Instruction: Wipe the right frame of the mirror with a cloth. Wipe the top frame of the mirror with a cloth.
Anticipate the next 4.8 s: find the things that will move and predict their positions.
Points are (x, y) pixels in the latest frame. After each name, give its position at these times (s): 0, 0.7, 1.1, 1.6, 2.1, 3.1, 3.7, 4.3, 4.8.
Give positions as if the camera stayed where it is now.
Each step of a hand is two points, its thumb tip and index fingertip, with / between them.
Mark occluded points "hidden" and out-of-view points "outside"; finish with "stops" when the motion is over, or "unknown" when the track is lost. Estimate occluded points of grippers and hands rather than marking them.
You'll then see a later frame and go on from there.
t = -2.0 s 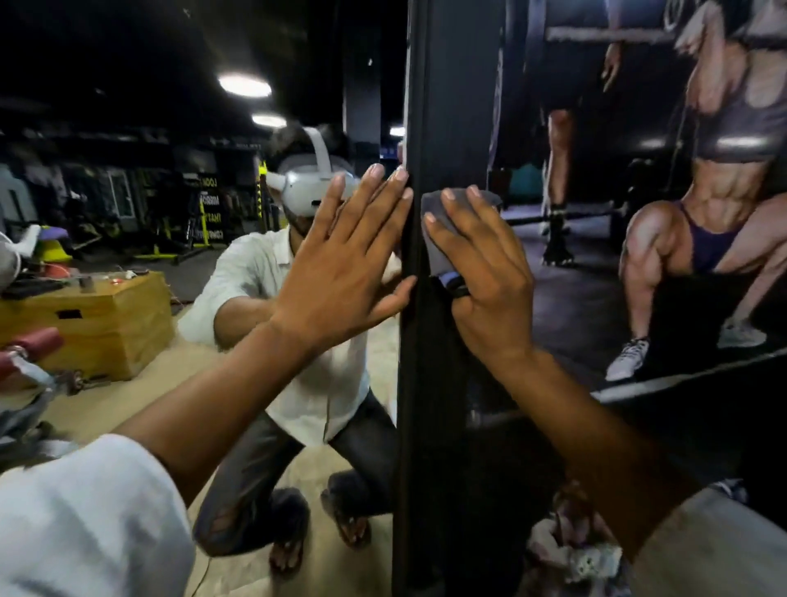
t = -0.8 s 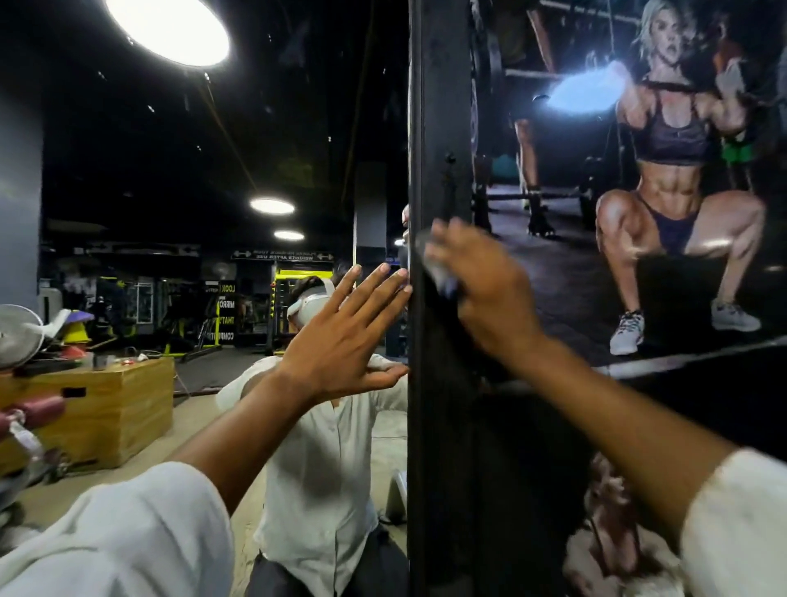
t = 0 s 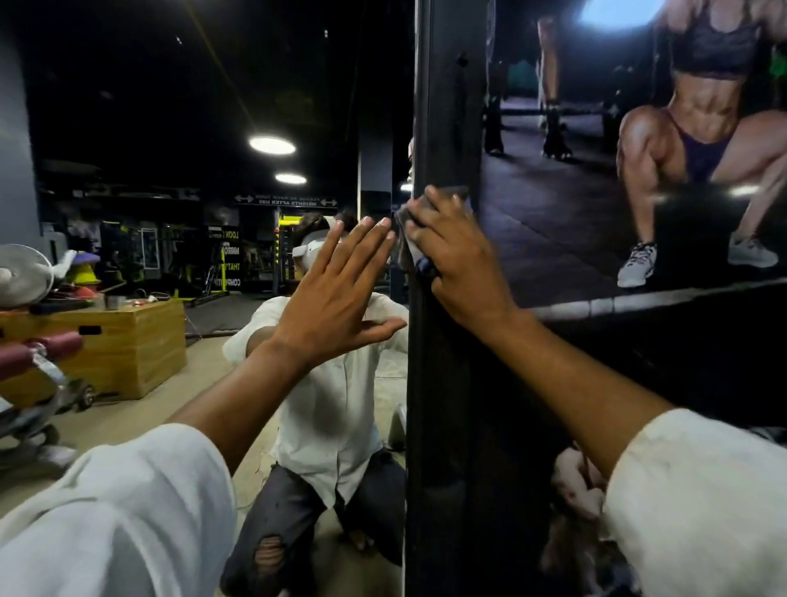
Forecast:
grey cloth with blue trim: (427, 230) (448, 366) (448, 424) (427, 554) (426, 588) outside (408, 520) outside outside
left hand: (405, 314)/(384, 230) (386, 411)/(403, 362) (392, 427)/(402, 372) (395, 520)/(405, 460) (408, 567)/(401, 483) outside (376, 478)/(362, 486) outside outside
right hand: (440, 255)/(415, 224) (470, 386)/(452, 346) (459, 439)/(444, 401) outside/(411, 578) outside/(405, 592) outside (403, 497)/(395, 486) outside outside

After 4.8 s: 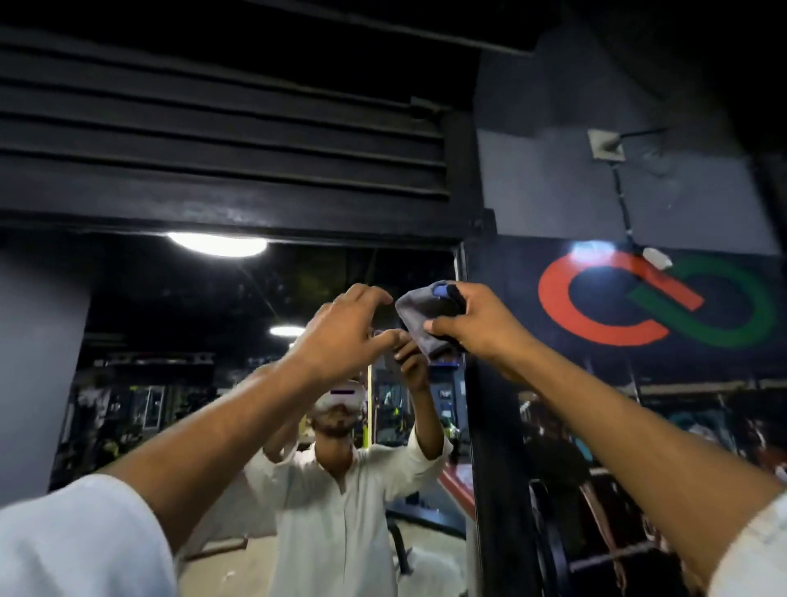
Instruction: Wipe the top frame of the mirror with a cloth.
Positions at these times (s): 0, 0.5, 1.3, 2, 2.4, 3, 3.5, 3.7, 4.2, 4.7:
grey cloth with blue trim: (429, 315) (473, 208) (382, 237) (339, 194) (346, 228) (304, 236) (237, 210) (255, 197) (222, 215) (206, 186)
left hand: (404, 329)/(391, 298) (384, 265)/(379, 216) (363, 269)/(361, 219) (285, 250)/(286, 202) (285, 250)/(285, 202) (267, 257)/(277, 212) (150, 247)/(169, 195) (142, 248)/(160, 195) (154, 245)/(156, 195) (96, 239)/(117, 187)
right hand: (427, 327)/(420, 298) (476, 221)/(465, 212) (386, 254)/(389, 216) (351, 207)/(330, 190) (353, 244)/(350, 215) (318, 250)/(302, 216) (247, 233)/(239, 195) (259, 211)/(263, 181) (224, 235)/(228, 204) (211, 195)/(206, 171)

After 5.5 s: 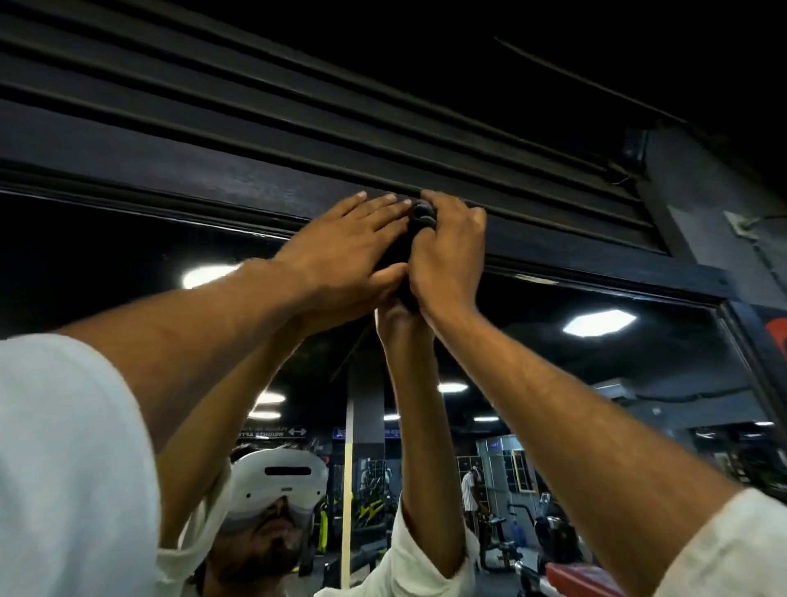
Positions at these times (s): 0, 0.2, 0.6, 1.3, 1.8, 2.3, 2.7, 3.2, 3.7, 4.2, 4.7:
grey cloth with blue trim: (424, 217) (453, 193) (418, 229) (265, 187) (154, 170) (178, 164) (137, 158) (82, 164) outside outside outside
left hand: (418, 263)/(414, 207) (293, 230)/(306, 165) (256, 233)/(272, 170) (108, 198)/(141, 130) (111, 202)/(135, 132) outside outside outside outside outside outside
right hand: (442, 233)/(429, 192) (462, 214)/(454, 184) (426, 251)/(420, 204) (269, 209)/(256, 162) (169, 192)/(160, 137) (134, 135)/(199, 136) (107, 160)/(152, 153) (55, 184)/(94, 146) outside outside outside

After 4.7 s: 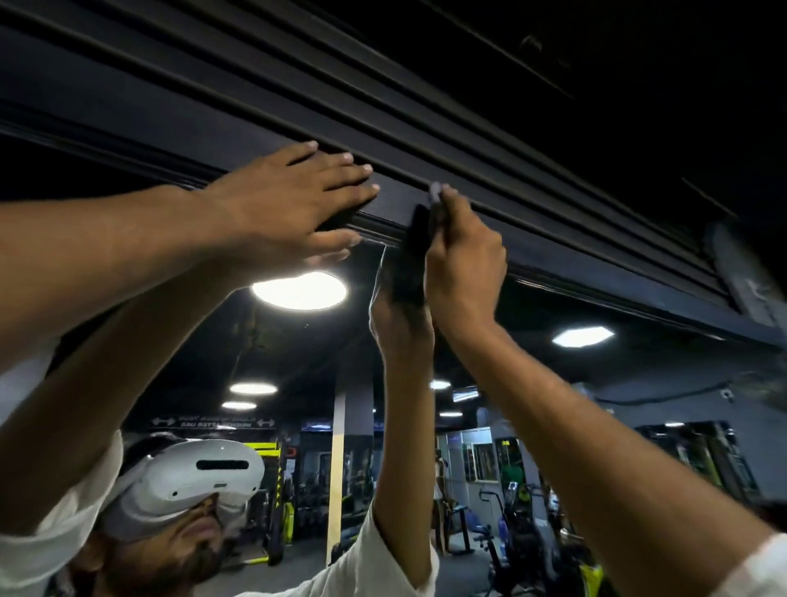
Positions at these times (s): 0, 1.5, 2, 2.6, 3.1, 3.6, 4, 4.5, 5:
grey cloth with blue trim: (437, 204) (279, 155) (174, 145) outside outside outside outside outside hidden
left hand: (360, 232)/(381, 173) (110, 162)/(138, 92) outside outside outside outside outside unknown
right hand: (446, 207)/(442, 185) (262, 167)/(279, 138) (135, 141)/(184, 132) outside outside outside outside outside unknown

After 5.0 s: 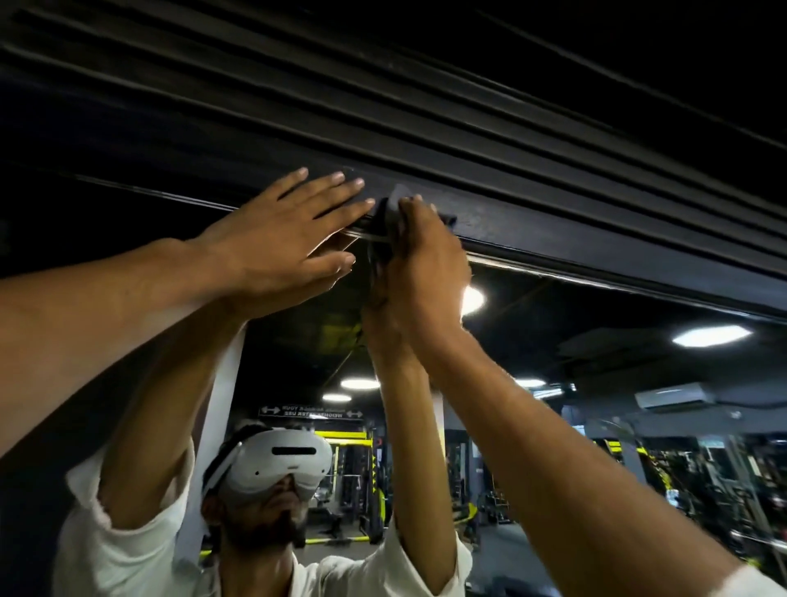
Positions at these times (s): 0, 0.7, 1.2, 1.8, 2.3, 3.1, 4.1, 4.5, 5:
grey cloth with blue trim: (403, 214) (370, 197) (394, 193) (355, 222) (299, 182) (175, 166) (89, 140) outside outside
left hand: (352, 253)/(369, 190) (265, 229)/(300, 172) (262, 228)/(295, 173) (269, 232)/(292, 176) (117, 183)/(157, 119) outside outside outside outside
right hand: (390, 237)/(400, 207) (361, 201)/(366, 191) (393, 194)/(391, 193) (341, 242)/(347, 203) (286, 207)/(286, 176) (178, 166)/(183, 167) (47, 146)/(107, 145) outside outside

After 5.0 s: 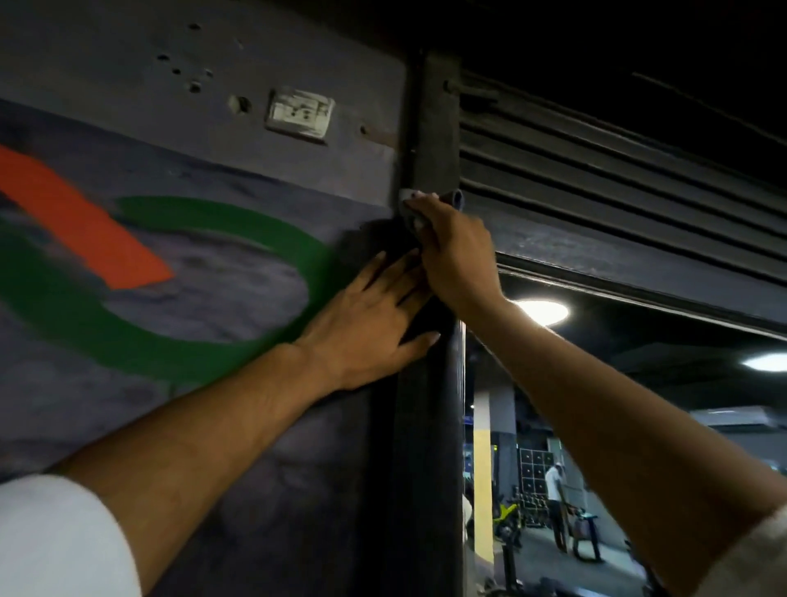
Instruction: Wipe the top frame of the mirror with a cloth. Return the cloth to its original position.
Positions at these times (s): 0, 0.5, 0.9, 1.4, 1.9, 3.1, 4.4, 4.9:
grey cloth with blue trim: (422, 207) (477, 247) (496, 326) hidden hidden hidden hidden hidden
left hand: (434, 332)/(429, 278) (439, 335)/(434, 262) (449, 383)/(437, 310) unknown
right hand: (421, 222)/(407, 202) (472, 245)/(477, 250) (508, 316)/(488, 317) outside unknown

